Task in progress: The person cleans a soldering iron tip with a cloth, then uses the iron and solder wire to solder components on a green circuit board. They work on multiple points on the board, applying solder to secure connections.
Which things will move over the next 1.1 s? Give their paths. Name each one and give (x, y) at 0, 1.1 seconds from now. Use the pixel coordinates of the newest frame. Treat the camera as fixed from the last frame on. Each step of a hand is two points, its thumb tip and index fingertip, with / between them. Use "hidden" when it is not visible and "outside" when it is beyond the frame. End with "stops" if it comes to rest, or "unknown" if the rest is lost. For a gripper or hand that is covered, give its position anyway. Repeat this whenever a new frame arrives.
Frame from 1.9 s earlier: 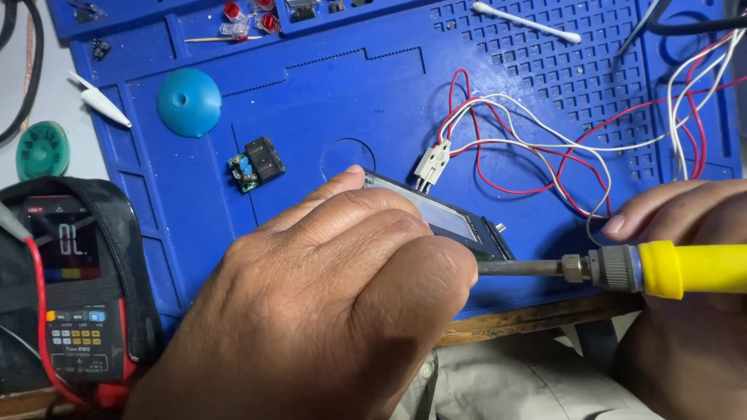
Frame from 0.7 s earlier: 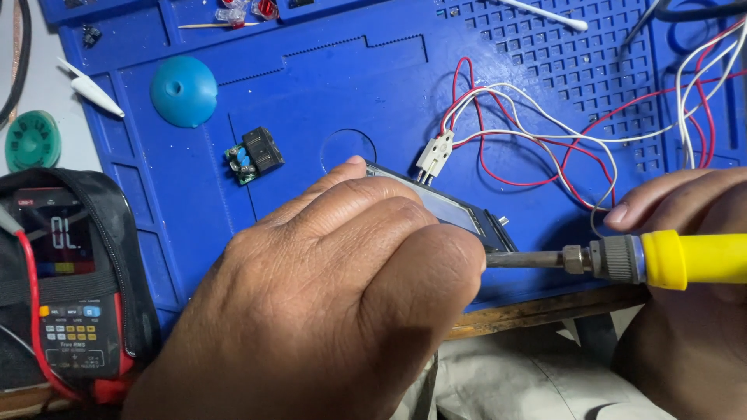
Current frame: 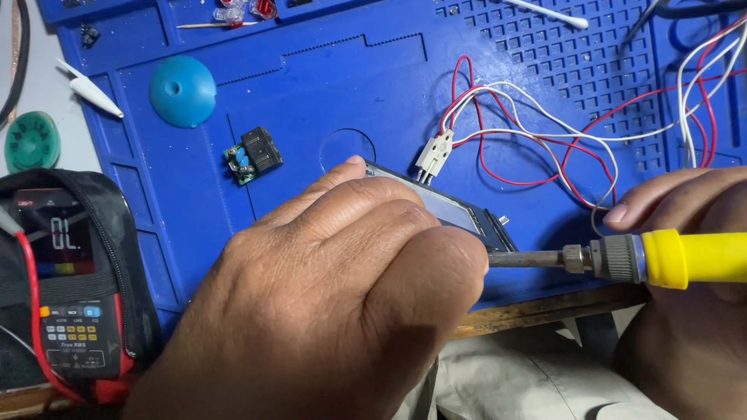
left hand: (394, 271)/(426, 289) (412, 279)/(445, 294)

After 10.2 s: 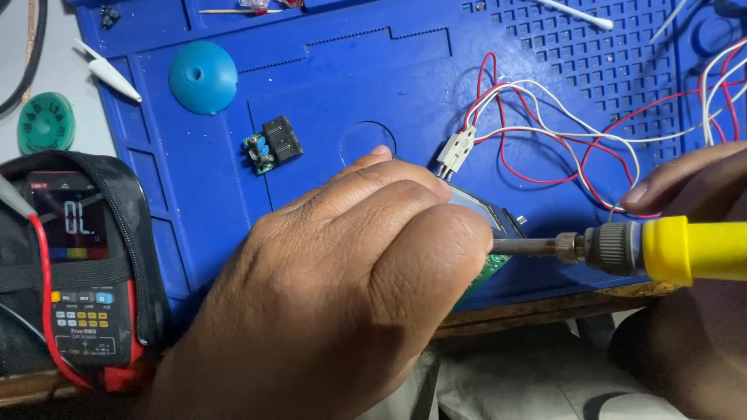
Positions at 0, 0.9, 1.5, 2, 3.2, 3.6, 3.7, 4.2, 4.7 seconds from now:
yellow-handled soldering iron: (642, 249) (641, 258) (670, 250) (723, 179) (689, 78) (665, 164) (658, 187) (639, 253) (638, 243)
light blue solder wire spool: hidden (439, 301) (434, 300) (394, 278) (367, 275) (381, 261) (359, 261) (382, 292) (399, 304)
green circuit board with display panel: (495, 250) (484, 253) (483, 251) (467, 253) (458, 252) (458, 252) (458, 252) (447, 245) (460, 235)
left hand: (423, 254)/(443, 276) (406, 237)/(454, 256) (402, 245)/(455, 248) (395, 246)/(429, 239) (427, 293)/(434, 225) (363, 293)/(418, 243) (345, 282)/(393, 229) (341, 286)/(407, 249) (362, 285)/(419, 253)
right hand: (729, 220)/(684, 232) (736, 191)/(682, 246) (746, 197)/(696, 248) (712, 220)/(698, 221) (708, 257)/(611, 220) unknown

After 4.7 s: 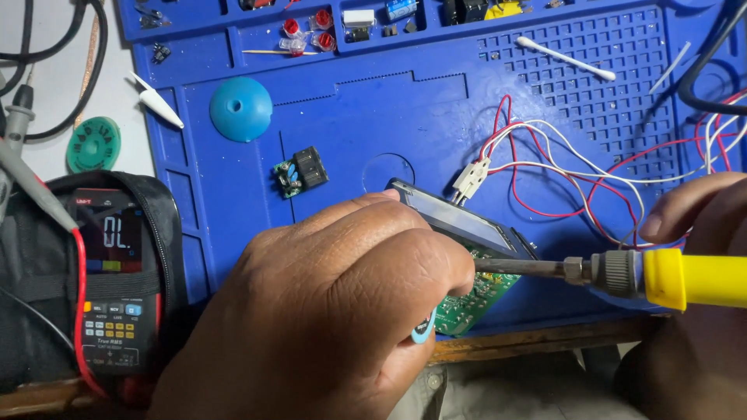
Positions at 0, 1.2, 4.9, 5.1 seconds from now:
left hand: (387, 307)/(445, 279) (388, 289)/(434, 299) (395, 298)/(450, 285) (399, 299)/(454, 285)

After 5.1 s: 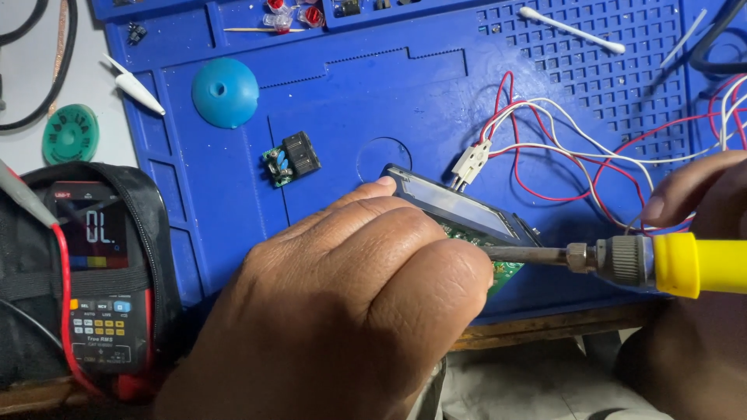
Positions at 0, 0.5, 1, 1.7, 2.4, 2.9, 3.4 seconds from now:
yellow-handled soldering iron: hidden hidden (679, 264) (641, 261) hidden hidden (639, 266)
light blue solder wire spool: hidden hidden (426, 338) (402, 305) (409, 314) (412, 312) hidden
green circuit board with display panel: (481, 241) (481, 242) (477, 251) (461, 266) stops
left hand: (392, 295)/(450, 281) (395, 297)/(454, 280) (378, 300)/(436, 279) (361, 295)/(415, 264) (352, 290)/(402, 285) (362, 280)/(388, 290) (373, 272)/(384, 294)

